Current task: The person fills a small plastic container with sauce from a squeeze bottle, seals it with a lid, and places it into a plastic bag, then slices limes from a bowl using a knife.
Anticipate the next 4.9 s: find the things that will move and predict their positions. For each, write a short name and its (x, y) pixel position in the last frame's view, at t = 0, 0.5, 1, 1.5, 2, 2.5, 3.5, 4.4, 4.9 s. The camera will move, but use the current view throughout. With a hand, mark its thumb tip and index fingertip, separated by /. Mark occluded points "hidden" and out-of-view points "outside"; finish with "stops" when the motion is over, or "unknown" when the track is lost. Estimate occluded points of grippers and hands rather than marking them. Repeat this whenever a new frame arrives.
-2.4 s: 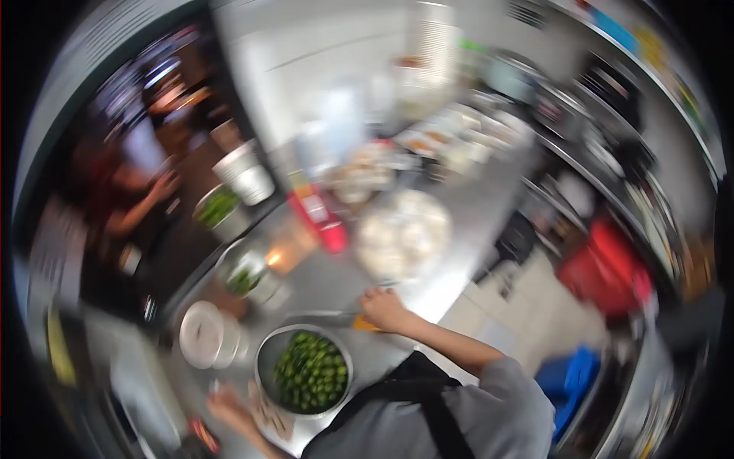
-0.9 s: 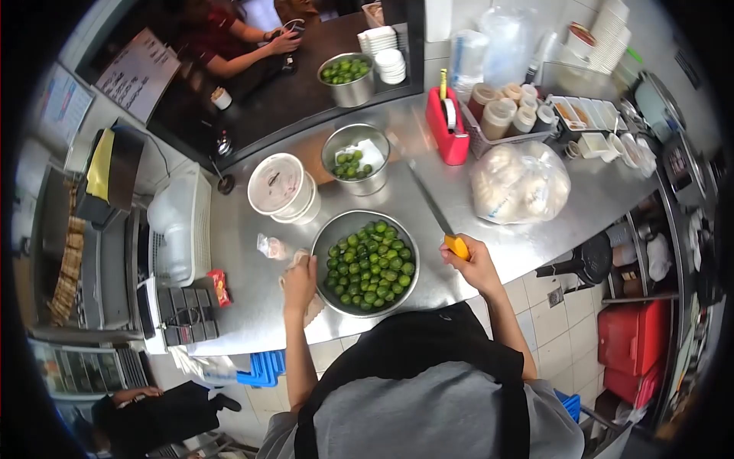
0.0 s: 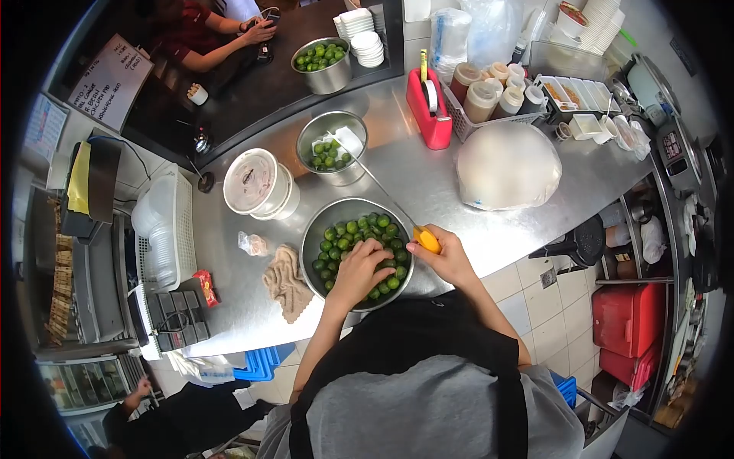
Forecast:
large knife with yellow-orange handle: (401, 212) (388, 210) (368, 272) (367, 273) (354, 268) (362, 268) (377, 261) (372, 260) (369, 260)
small green lime: (382, 257) (380, 257) (356, 262) (359, 261) (352, 266) (354, 259) (357, 263) hidden hidden
small green lime: hidden hidden hidden hidden hidden hidden hidden (383, 226) (368, 253)
left hand: (389, 269)/(389, 257) (381, 267)/(380, 248) (346, 268)/(353, 252) (351, 267)/(355, 254) (361, 275)/(351, 261) (348, 270)/(347, 257) (342, 270)/(349, 258) (381, 237)/(379, 224) (366, 262)/(365, 246)
right hand: (409, 247)/(417, 242) (407, 251)/(416, 247) (385, 283)/(412, 264) (381, 290)/(406, 261) (376, 282)/(399, 278) (378, 279)/(404, 268) (391, 277)/(412, 247) (394, 273)/(414, 265) (387, 274)/(412, 259)

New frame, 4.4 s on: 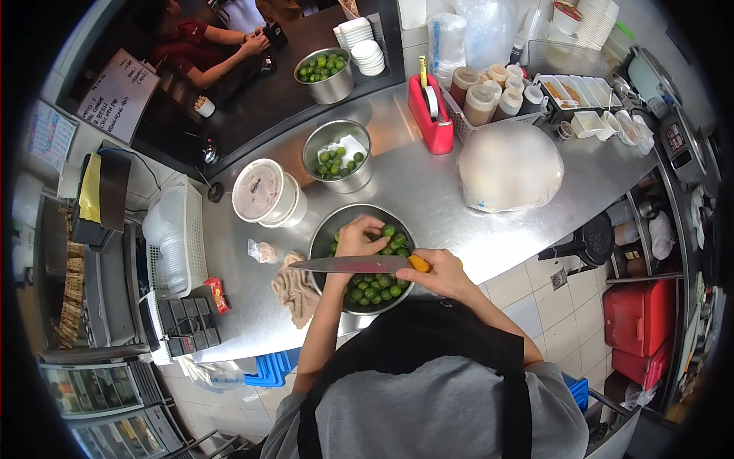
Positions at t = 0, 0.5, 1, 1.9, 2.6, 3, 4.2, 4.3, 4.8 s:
large knife with yellow-orange handle: (376, 264) (373, 263) (370, 273) (363, 261) (365, 280) (366, 268) (374, 263) (374, 263) (369, 267)
small green lime: (388, 231) (372, 257) (370, 258) (357, 266) (367, 261) (341, 211) hidden hidden hidden
left hand: (386, 241)/(384, 229) (370, 266)/(369, 250) (357, 263)/(365, 252) (362, 267)/(358, 257) (354, 269)/(354, 261) (338, 219)/(334, 208) (351, 259)/(356, 244) (351, 261)/(355, 245) (356, 269)/(350, 252)
right hand: (397, 276)/(418, 268) (391, 277)/(416, 262) (384, 290)/(410, 263) (384, 273)/(407, 271) (382, 288)/(409, 264) (390, 277)/(413, 274) (390, 276)/(415, 260) (389, 276)/(415, 260) (383, 282)/(411, 263)

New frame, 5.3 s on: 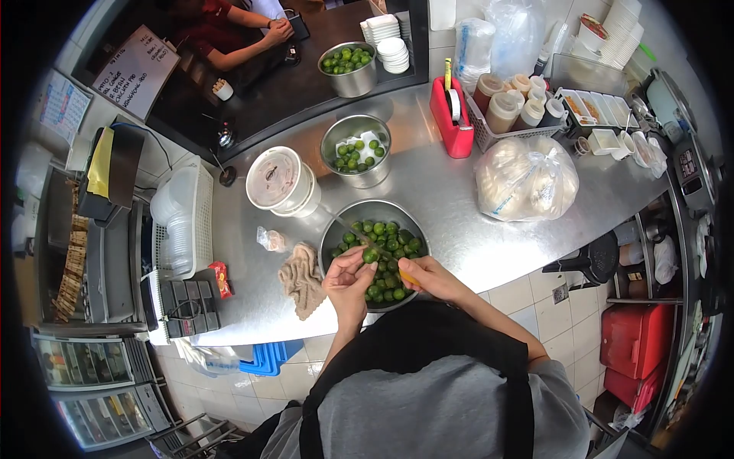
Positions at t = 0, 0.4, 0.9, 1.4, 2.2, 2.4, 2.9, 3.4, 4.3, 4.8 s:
large knife with yellow-orange handle: (374, 247) (380, 267) (383, 266) (381, 265) (381, 259) (381, 256) (382, 265) (371, 256) (373, 270) (383, 227)
small green lime: hidden hidden hidden hidden (388, 228) (386, 231) (375, 253) (367, 261) (371, 259) (383, 265)
left hand: (372, 266)/(361, 254) (361, 264)/(360, 252) (355, 265)/(357, 253) (356, 269)/(361, 258) (389, 233)/(388, 221) (384, 241)/(384, 226) (368, 261)/(370, 248) (375, 268)/(366, 253) (363, 269)/(363, 255) (378, 273)/(378, 256)
right hand: (398, 265)/(410, 288) (397, 279)/(423, 266) (395, 282)/(426, 264) (395, 279)/(421, 259) (403, 271)/(424, 281) (404, 270)/(423, 276) (395, 281)/(424, 266) (393, 272)/(414, 279) (391, 284)/(418, 272) (394, 267)/(411, 267)

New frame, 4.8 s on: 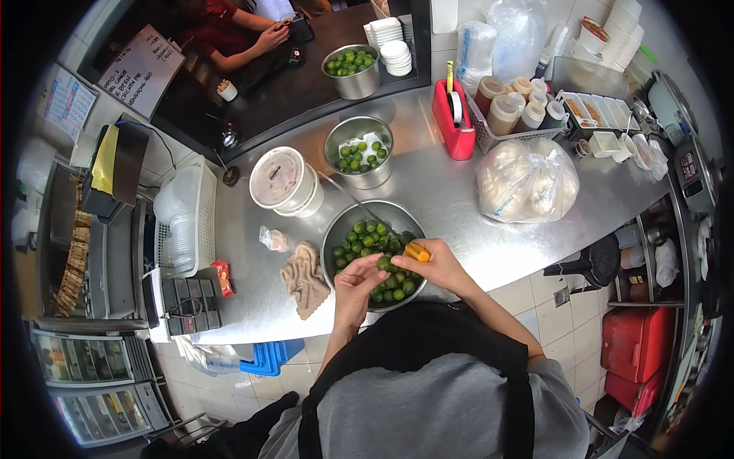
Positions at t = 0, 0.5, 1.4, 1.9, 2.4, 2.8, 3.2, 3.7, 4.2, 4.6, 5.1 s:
large knife with yellow-orange handle: (384, 226) (379, 223) (403, 220) (420, 192) (395, 208) (406, 198) (399, 205) (403, 209) (409, 219) (412, 232) (404, 232)
small green lime: (384, 264) (378, 262) (371, 257) (382, 256) (397, 253) (385, 253) (382, 253) (377, 254) stops
left hand: (379, 271)/(379, 255) (368, 267)/(371, 254) (361, 265)/(364, 252) (374, 263)/(380, 250) (388, 260)/(394, 249) (377, 259)/(380, 249) (372, 261)/(374, 251) (367, 262)/(369, 252) stops
right hand: (395, 266)/(411, 266) (393, 265)/(395, 258) (425, 242)/(432, 230) (436, 237)/(437, 232) (408, 255)/(412, 250) (419, 240)/(422, 236) (426, 232)/(431, 223) (421, 240)/(433, 227) (432, 248)/(431, 235) (441, 248)/(439, 235) (429, 249)/(438, 235)

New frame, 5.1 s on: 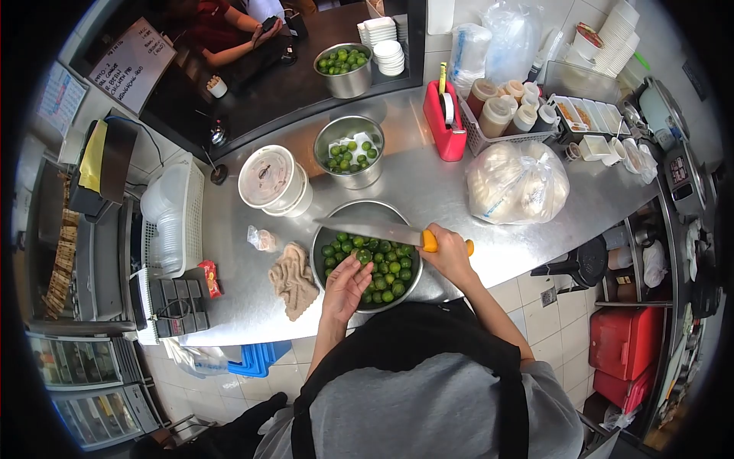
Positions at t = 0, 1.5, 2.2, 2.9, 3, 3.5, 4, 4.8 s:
large knife with yellow-orange handle: (395, 233) (402, 240) (389, 254) (390, 254) (381, 263) (391, 248) (403, 224) (384, 227)
small green lime: (364, 256) (364, 256) (362, 260) (358, 250) (367, 251) (359, 247) (346, 166) hidden
left hand: (354, 264)/(356, 254) (355, 265)/(358, 252) (357, 262)/(362, 249) (351, 258)/(355, 244) (358, 259)/(362, 246) (343, 250)/(351, 242) (348, 183)/(339, 170) (365, 223)/(361, 218)
right hand: (420, 250)/(429, 236) (434, 257)/(434, 246) (402, 272)/(429, 258) (400, 276)/(426, 251) (396, 280)/(422, 254) (404, 264)/(435, 247) (420, 242)/(438, 249) (415, 247)/(424, 266)

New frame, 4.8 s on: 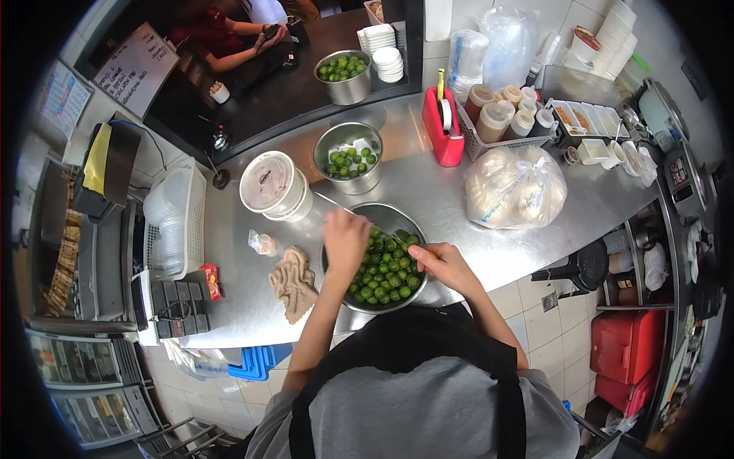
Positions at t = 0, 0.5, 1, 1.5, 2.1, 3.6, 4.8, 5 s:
large knife with yellow-orange handle: (381, 232) (398, 224) (375, 270) (367, 268) (383, 262) (368, 286) (381, 252) (383, 239)
small green lime: hidden (382, 243) (377, 254) (371, 254) (368, 260) (368, 271) hidden hidden
left hand: (363, 228)/(359, 222) (379, 252)/(377, 237) (365, 262)/(373, 248) (372, 269)/(363, 251) (371, 271)/(358, 260) (358, 277)/(359, 268) (359, 229)/(363, 224) (362, 240)/(363, 229)
right hand: (411, 251)/(421, 270) (415, 249)/(430, 261) (390, 287)/(418, 270) (384, 286)/(412, 268) (389, 267)/(401, 286) (383, 296)/(409, 272) (401, 267)/(414, 278) (407, 261)/(415, 275)

